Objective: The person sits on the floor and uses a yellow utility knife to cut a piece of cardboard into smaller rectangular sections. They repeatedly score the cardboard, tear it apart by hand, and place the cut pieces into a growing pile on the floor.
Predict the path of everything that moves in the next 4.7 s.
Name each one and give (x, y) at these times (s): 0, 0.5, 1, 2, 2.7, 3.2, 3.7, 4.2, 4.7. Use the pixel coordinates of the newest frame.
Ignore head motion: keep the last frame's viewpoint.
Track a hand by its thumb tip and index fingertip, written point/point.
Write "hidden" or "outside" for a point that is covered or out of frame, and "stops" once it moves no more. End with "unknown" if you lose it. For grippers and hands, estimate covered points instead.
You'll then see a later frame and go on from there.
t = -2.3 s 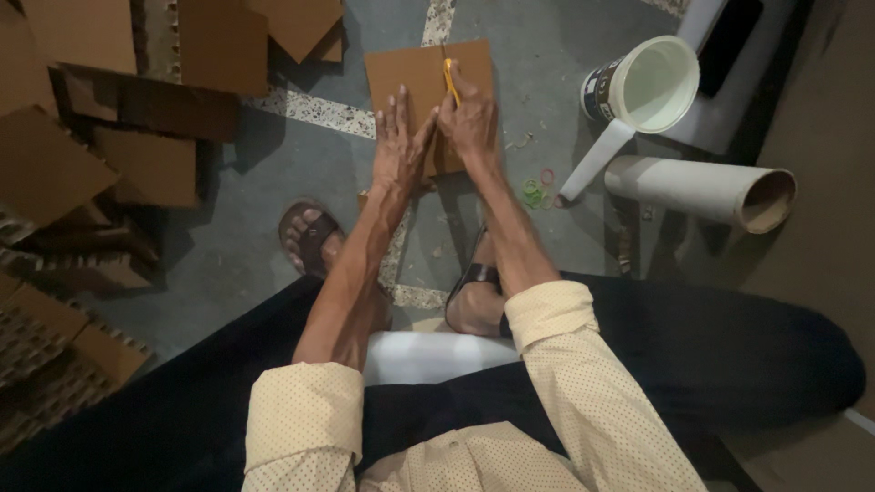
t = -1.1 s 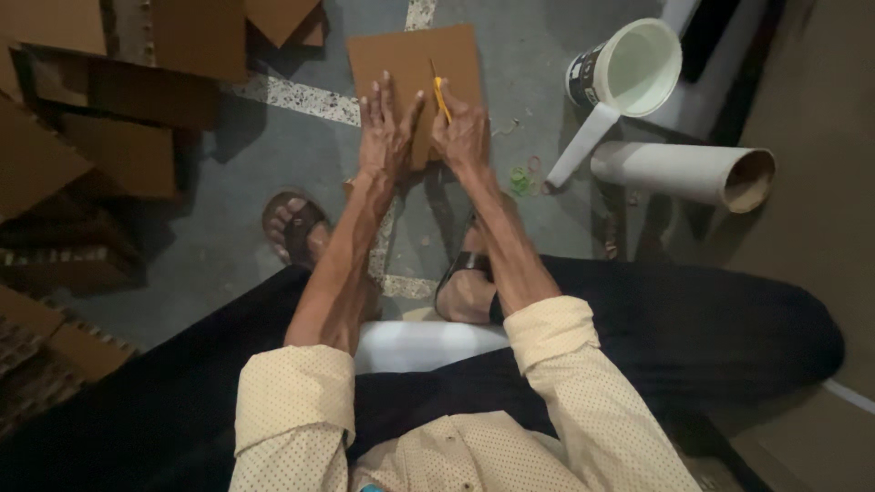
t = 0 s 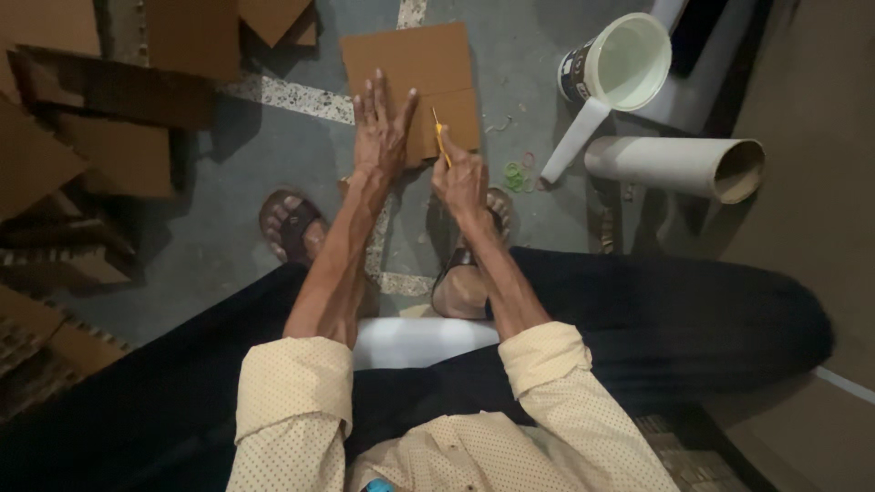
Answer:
yellow utility knife: (443, 144) (444, 160) (449, 169) (432, 80) (418, 47) (424, 68) (437, 129) (448, 172) (444, 166)
left hand: (399, 138)/(410, 88) (397, 136)/(411, 84) (418, 158)/(409, 82) (405, 134)/(412, 84) (401, 131)/(411, 88) (397, 128)/(409, 82) (408, 134)/(410, 76) (398, 123)/(412, 76) (415, 150)/(409, 78)
right hand: (445, 155)/(442, 127) (447, 175)/(447, 143) (448, 185)/(446, 154) (431, 95)/(440, 63) (425, 68)/(429, 34) (430, 84)/(429, 55) (443, 138)/(440, 115) (448, 182)/(446, 152) (441, 173)/(440, 154)

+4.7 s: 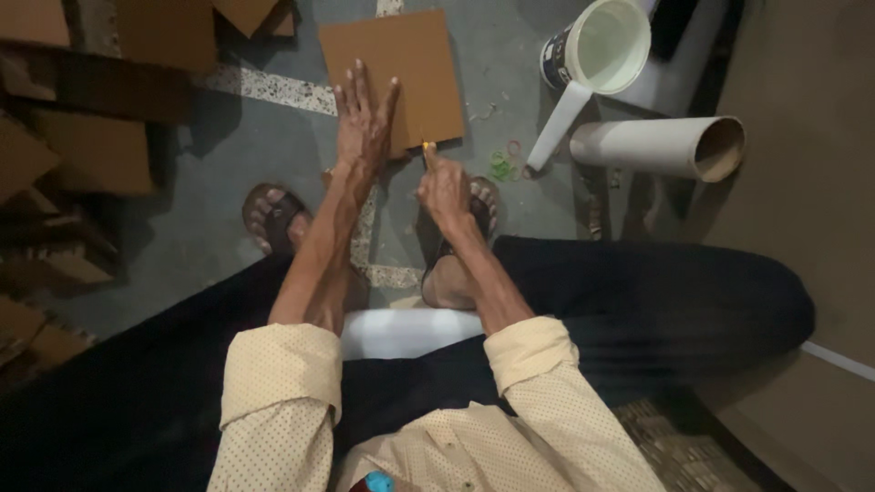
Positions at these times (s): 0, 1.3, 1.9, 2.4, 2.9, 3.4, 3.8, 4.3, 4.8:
yellow utility knife: (429, 156) (417, 215) stops
rectangular honeycomb cardboard piece: (405, 116) (418, 108) (455, 137) (439, 131) (458, 130) (430, 128) (394, 94) (380, 70) outside
narrow cardboard strip: hidden hidden hidden hidden (500, 111) (524, 65) hidden hidden hidden
left hand: (403, 141)/(394, 68) (424, 140)/(384, 58) (470, 125)/(458, 94) (456, 102)/(448, 103) (465, 132)/(462, 114) (434, 133)/(432, 81) (386, 108)/(386, 64) (369, 81)/(363, 30) outside
right hand: (430, 164)/(428, 144) (473, 114)/(471, 110) (502, 92)/(474, 91) (456, 110)/(464, 70) (529, 74)/(515, 78) (550, 36)/(528, 31) (438, 20)/(470, 3) (437, 69)/(446, 57) (442, 102)/(443, 96)

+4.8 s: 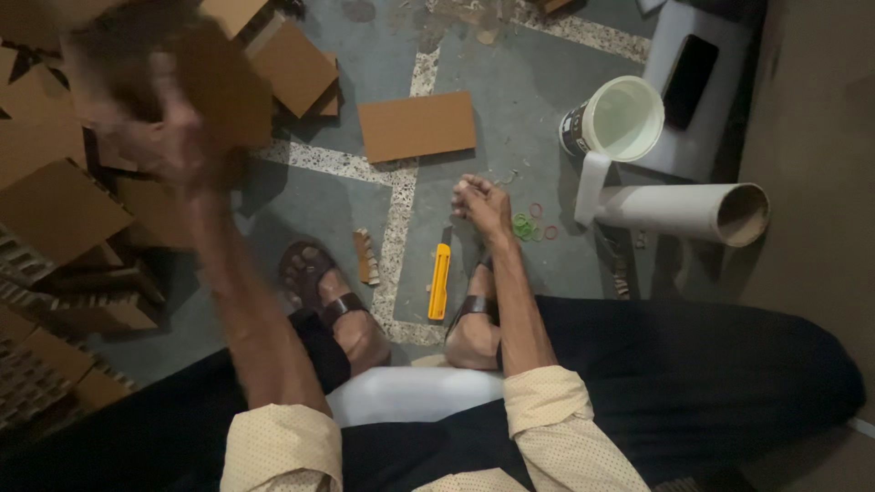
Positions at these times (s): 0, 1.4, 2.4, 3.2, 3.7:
rectangular honeycomb cardboard piece: (144, 55) (132, 119) stops
rectangular honeycomb cardboard piece: (417, 126) (443, 176) (444, 178) (426, 170) (447, 164)
left hand: (204, 92)/(116, 50) (454, 180)/(437, 172) (464, 176)/(456, 155) (428, 176)/(419, 124) (433, 175)/(431, 117)
right hand: (463, 187)/(465, 180) (513, 144)/(494, 145) (474, 150)/(475, 141) (421, 159)/(418, 121) (485, 138)/(484, 125)

